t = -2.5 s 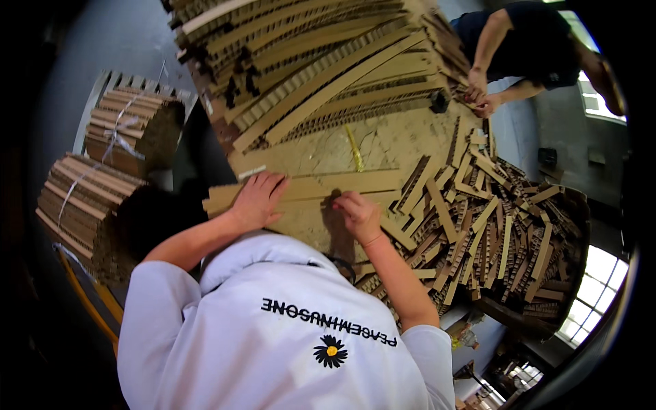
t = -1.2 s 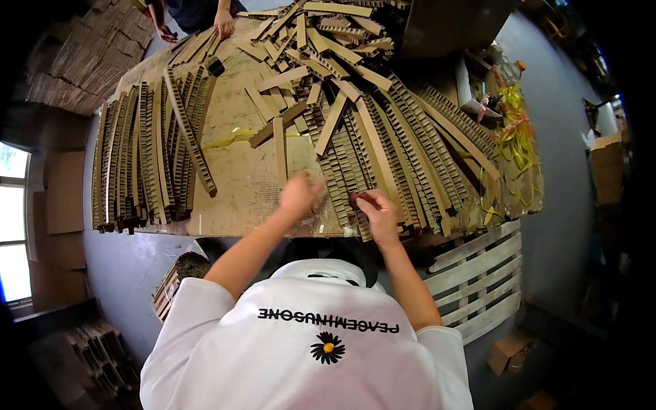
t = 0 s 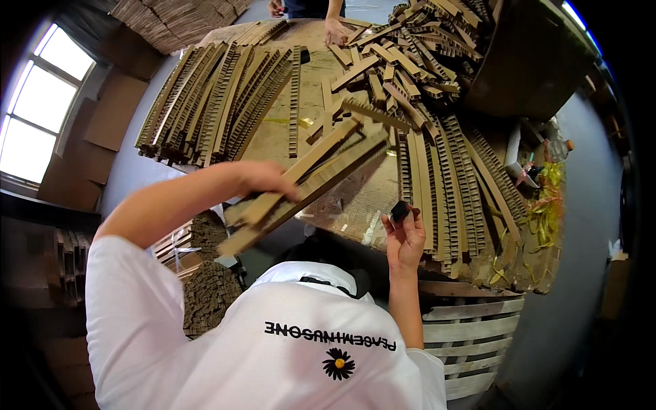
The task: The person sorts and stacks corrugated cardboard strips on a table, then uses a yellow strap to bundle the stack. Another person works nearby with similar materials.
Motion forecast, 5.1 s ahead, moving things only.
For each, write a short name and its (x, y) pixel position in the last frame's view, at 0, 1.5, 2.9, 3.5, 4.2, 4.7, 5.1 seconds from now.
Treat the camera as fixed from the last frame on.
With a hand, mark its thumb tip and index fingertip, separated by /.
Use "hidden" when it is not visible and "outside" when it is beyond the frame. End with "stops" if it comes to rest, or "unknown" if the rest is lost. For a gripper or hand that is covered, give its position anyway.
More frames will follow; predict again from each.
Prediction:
small black stamp with red handle: (400, 211) (350, 132) (299, 156) (325, 137) (343, 135) (283, 119) (270, 127)
bunch of long honeycomb cardboard strips: (308, 179) (318, 127) (296, 136) (286, 143) (285, 153) (287, 157) (281, 160)
left hand: (303, 200)/(300, 195) (316, 171)/(302, 151) (296, 190)/(279, 161) (287, 178)/(274, 159) (294, 183)/(281, 165) (269, 169)/(264, 162) (263, 163)/(259, 160)
right hand: (411, 216)/(407, 208) (356, 130)/(357, 129) (304, 153)/(303, 148) (326, 135)/(326, 133) (345, 131)/(345, 129) (284, 119)/(284, 116) (273, 127)/(269, 124)

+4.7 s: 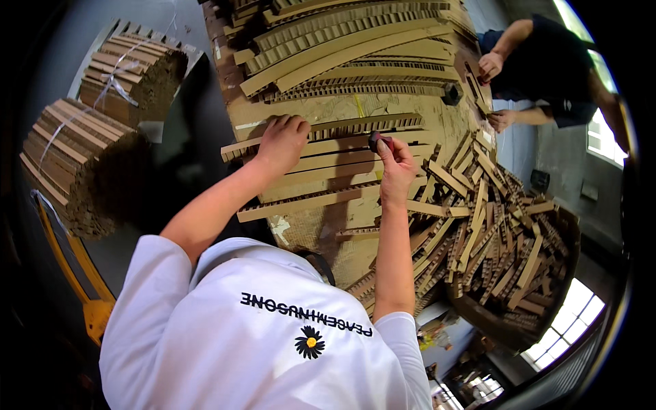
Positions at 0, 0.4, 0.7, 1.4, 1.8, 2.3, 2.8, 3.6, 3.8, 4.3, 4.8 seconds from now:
small black stamp with red handle: (377, 141) (358, 124) (347, 119) (355, 121) (348, 119) (392, 118) (353, 141) (323, 139) (325, 140) (326, 141) (344, 129)
bunch of long honeycomb cardboard strips: (330, 164) (324, 165) (321, 166) (326, 161) (322, 163) (333, 161) (321, 164) (311, 166) stops
left hand: (299, 143)/(303, 132) (301, 132)/(302, 126) (299, 133)/(302, 126) (305, 136)/(311, 124) (301, 136)/(306, 124) (313, 157)/(314, 142) (281, 151)/(290, 136) (259, 155)/(269, 140) stops
right hand: (378, 145)/(383, 140) (359, 128)/(362, 122) (349, 125)/(350, 117) (356, 123)/(355, 118) (347, 122)/(350, 118) (393, 125)/(398, 117) (355, 144)/(356, 136) (325, 141)/(328, 136) (327, 142)/(328, 136) (325, 143)/(328, 138) (351, 133)/(355, 128)

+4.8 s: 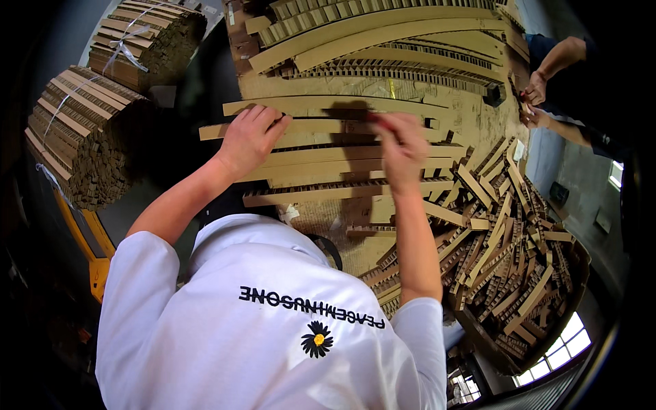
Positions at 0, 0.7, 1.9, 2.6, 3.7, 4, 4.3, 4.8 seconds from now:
small black stamp with red handle: (374, 119) (373, 155) (359, 143) (403, 153) (366, 168) (364, 166) (371, 165) (406, 189)
left hand: (276, 135)/(288, 118) (284, 152)/(287, 144) (272, 144)/(277, 137) stops
right hand: (381, 125)/(387, 120) (376, 161)/(379, 153) (359, 143)/(363, 138) (404, 159)/(409, 150) (368, 170)/(370, 165) (369, 170)/(369, 164) (381, 168)/(383, 160) (408, 195)/(411, 188)

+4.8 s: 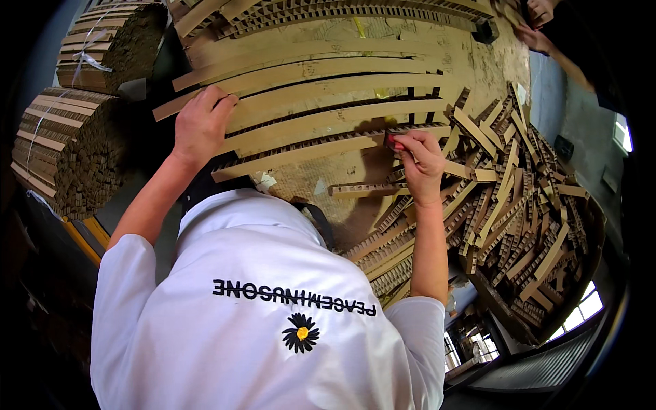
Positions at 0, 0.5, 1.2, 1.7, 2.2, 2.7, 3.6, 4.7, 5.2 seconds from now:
small black stamp with red handle: (394, 140) (387, 141) (385, 141) (401, 146) (316, 145) (312, 175) (416, 53) (482, 29) (349, 290)
bunch of long honeycomb cardboard strips: (313, 100) (313, 100) (313, 100) (312, 93) (298, 84) (319, 114) hidden hidden hidden
left hand: (229, 111)/(234, 101) (230, 111)/(235, 103) (269, 169)/(272, 154) (272, 164)/(278, 140) (275, 108)/(253, 75) (285, 147)/(289, 117) unknown
right hand: (398, 146)/(399, 138) (389, 146)/(393, 140) (389, 145)/(392, 139) (396, 156)/(402, 148) (324, 151)/(321, 138) (317, 178)/(320, 148) (420, 51)/(418, 46) (486, 27)/(487, 31) (354, 293)/(358, 285)

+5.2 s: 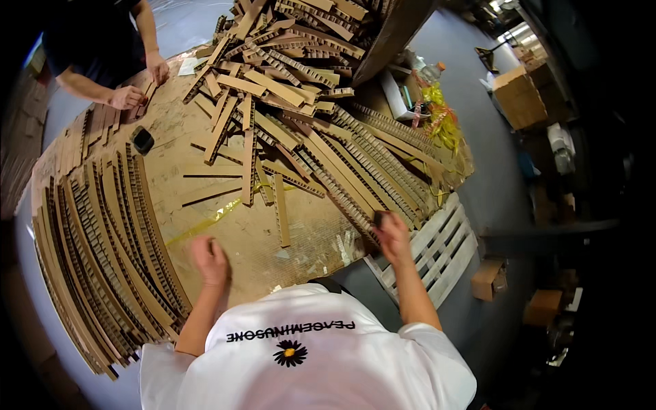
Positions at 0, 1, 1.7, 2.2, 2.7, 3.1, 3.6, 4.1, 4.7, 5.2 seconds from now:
small black stamp with red handle: (379, 219) (369, 196) (458, 285) (395, 272) (273, 288) (263, 249) (266, 265) (271, 240) (295, 234) (286, 231)
bunch of long honeycomb cardboard strips: (343, 184) (353, 198) (443, 270) (369, 253) (234, 273) (230, 244) (232, 241) (226, 255) stops
left hand: (222, 244)/(219, 237) (340, 184)/(352, 186) (436, 269)/(443, 269) (358, 261)/(364, 243) (246, 289)/(235, 282) (243, 248)/(226, 252) (241, 255)/(224, 248) (247, 274)/(231, 266) (268, 264)/(244, 255) (267, 269)/(252, 267)
right hand: (382, 216)/(377, 208) (380, 193)/(367, 181) (462, 282)/(455, 277) (400, 271)/(390, 263) (277, 280)/(266, 279) (269, 239)/(258, 237) (274, 253)/(266, 251) (275, 235)/(272, 233) (297, 228)/(291, 227) (288, 225)/(284, 227)

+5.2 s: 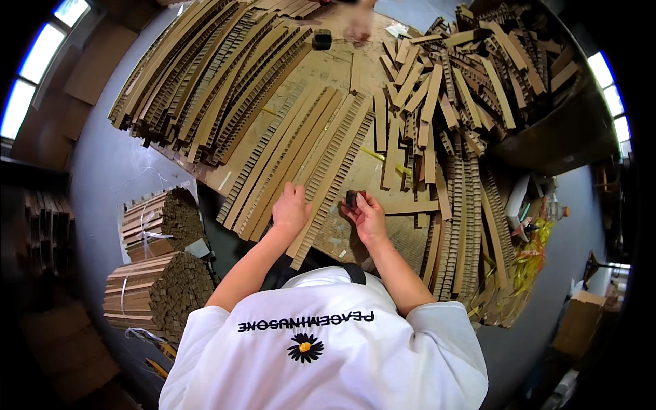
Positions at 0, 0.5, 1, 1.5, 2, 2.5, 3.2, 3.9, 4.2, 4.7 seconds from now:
small black stamp with red handle: (354, 199) (394, 155) (371, 181) (372, 200) (356, 201) (361, 188) (354, 195) (338, 196) (319, 208) (333, 177)
left hand: (308, 208)/(300, 193) (323, 248)/(324, 232) (314, 215)/(313, 203) (320, 207)/(316, 196) (324, 216)/(322, 207) (289, 181)/(285, 175) (272, 163)/(266, 158) (263, 162)/(258, 152) (259, 156)/(251, 145) (265, 163)/(262, 150)
right hand: (360, 196)/(356, 195) (401, 155)/(398, 153) (378, 178)/(375, 178) (378, 197)/(375, 196) (362, 195)/(359, 194) (368, 184)/(365, 183) (361, 189)/(356, 186) (342, 191)/(340, 190) (321, 202)/(319, 201) (334, 174)/(333, 170)

